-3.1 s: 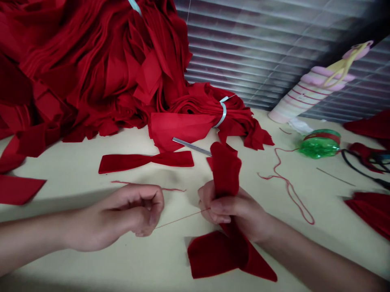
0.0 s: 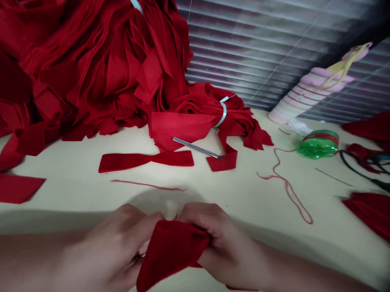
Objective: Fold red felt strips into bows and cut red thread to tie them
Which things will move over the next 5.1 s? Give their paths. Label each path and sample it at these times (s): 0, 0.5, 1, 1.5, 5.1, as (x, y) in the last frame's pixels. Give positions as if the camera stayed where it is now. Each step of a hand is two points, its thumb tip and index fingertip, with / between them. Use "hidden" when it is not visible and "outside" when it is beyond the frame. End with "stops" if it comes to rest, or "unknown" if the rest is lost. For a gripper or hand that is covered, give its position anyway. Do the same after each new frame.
folded red felt strip: (192, 247) (200, 234) (194, 246) (210, 231) (220, 214)
short red thread: hidden hidden hidden (169, 223) (114, 176)
short red thread: (148, 185) (148, 185) (148, 185) (148, 185) (137, 182)
right hand: (192, 246)/(184, 250) (192, 238)/(202, 240) (189, 247)/(199, 250) (185, 228)/(203, 235) (198, 192)/(194, 193)

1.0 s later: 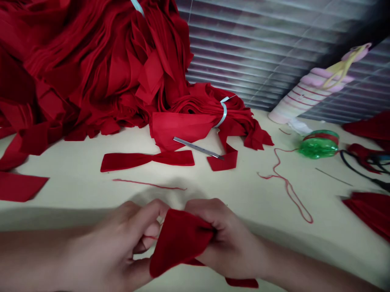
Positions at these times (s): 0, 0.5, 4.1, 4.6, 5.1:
folded red felt strip: (195, 243) (210, 228) (220, 212) stops
short red thread: hidden (170, 221) (116, 175) (72, 179) hidden
short red thread: (149, 184) (149, 184) (138, 181) (86, 180) hidden
right hand: (190, 244)/(199, 247) (186, 226)/(204, 232) (198, 191)/(195, 191) stops

